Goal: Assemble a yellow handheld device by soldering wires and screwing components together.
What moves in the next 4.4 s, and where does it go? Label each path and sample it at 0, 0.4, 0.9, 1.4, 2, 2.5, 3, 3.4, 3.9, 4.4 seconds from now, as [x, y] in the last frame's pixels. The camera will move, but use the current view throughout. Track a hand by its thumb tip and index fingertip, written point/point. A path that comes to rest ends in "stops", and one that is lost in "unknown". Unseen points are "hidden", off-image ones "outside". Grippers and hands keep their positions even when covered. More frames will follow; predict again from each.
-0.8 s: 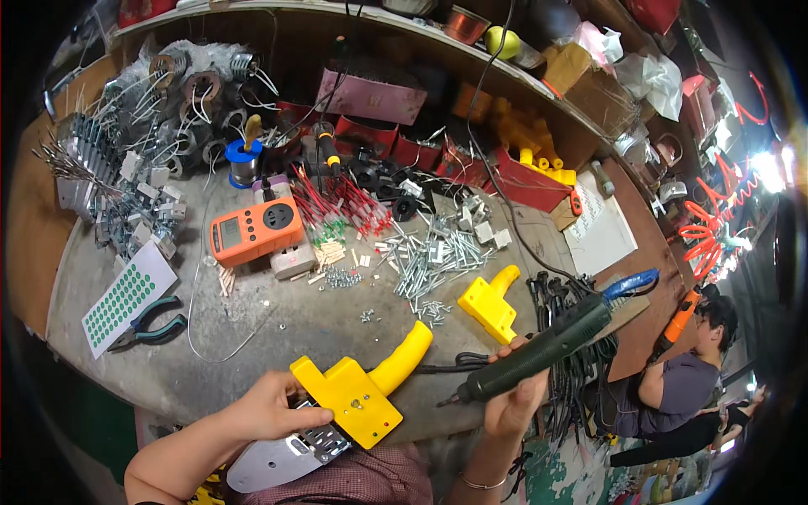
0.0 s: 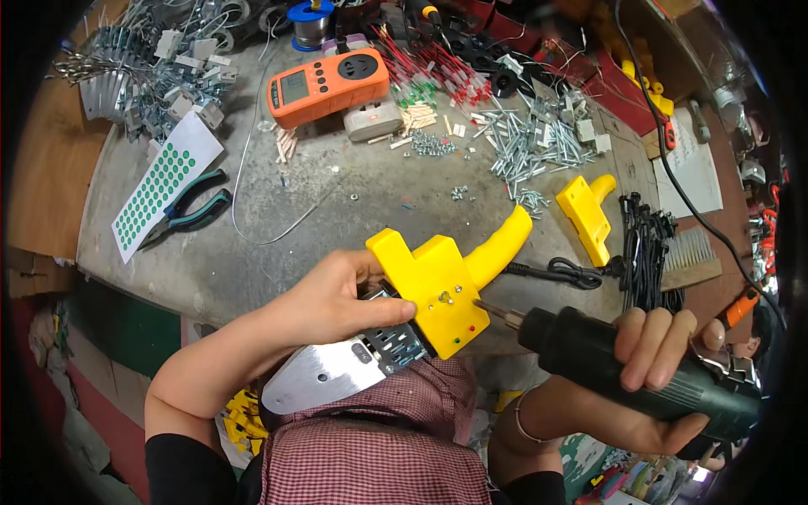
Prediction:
yellow device with metal plate: [432, 300] [433, 298] [434, 302] [429, 298] [432, 306] [432, 302] [436, 301] [435, 293] [436, 291] [439, 284]
dark green electric screwdriver: [625, 362] [611, 352] [617, 347] [608, 358] [618, 202] [617, 197] [643, 263] [612, 343] [600, 359] [620, 362]
right hand: [701, 427]/[717, 320] [682, 432]/[693, 310] [686, 424]/[695, 303] [663, 446]/[678, 337] [653, 192]/[623, 142] [649, 185]/[620, 138] [726, 291]/[702, 203] [705, 382]/[695, 274] [684, 427]/[682, 312] [659, 473]/[676, 289]

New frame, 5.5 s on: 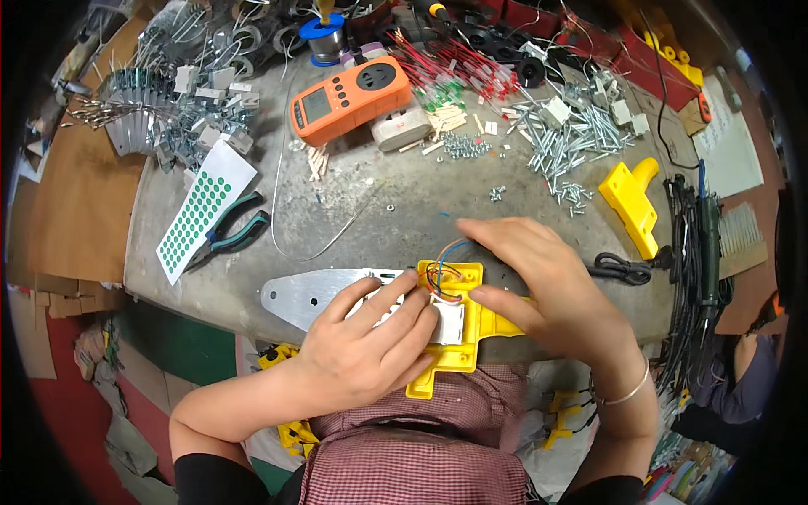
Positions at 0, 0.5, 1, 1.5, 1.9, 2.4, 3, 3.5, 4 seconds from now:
yellow device with metal plate: [444, 316] [442, 316] [456, 321] [445, 323] [449, 320] [461, 312] [449, 313] [460, 305] [453, 311]
black power cord: [612, 268] [622, 299] [622, 303] [599, 298] [609, 296] [577, 316] [579, 326] [579, 327] [575, 342]
left hand: [417, 350]/[429, 308] [427, 351]/[424, 301] [450, 356]/[450, 290] [438, 346]/[440, 277] [428, 348]/[459, 254] [441, 348]/[480, 264] [446, 363]/[480, 323] [456, 341]/[461, 322] [454, 347]/[455, 327]
right hand: [492, 286]/[487, 227] [506, 285]/[521, 278] [519, 292]/[527, 280] [470, 300]/[465, 284] [508, 300]/[489, 265] [593, 314]/[596, 294] [587, 340]/[585, 312] [560, 353]/[544, 298] [587, 347]/[574, 322]

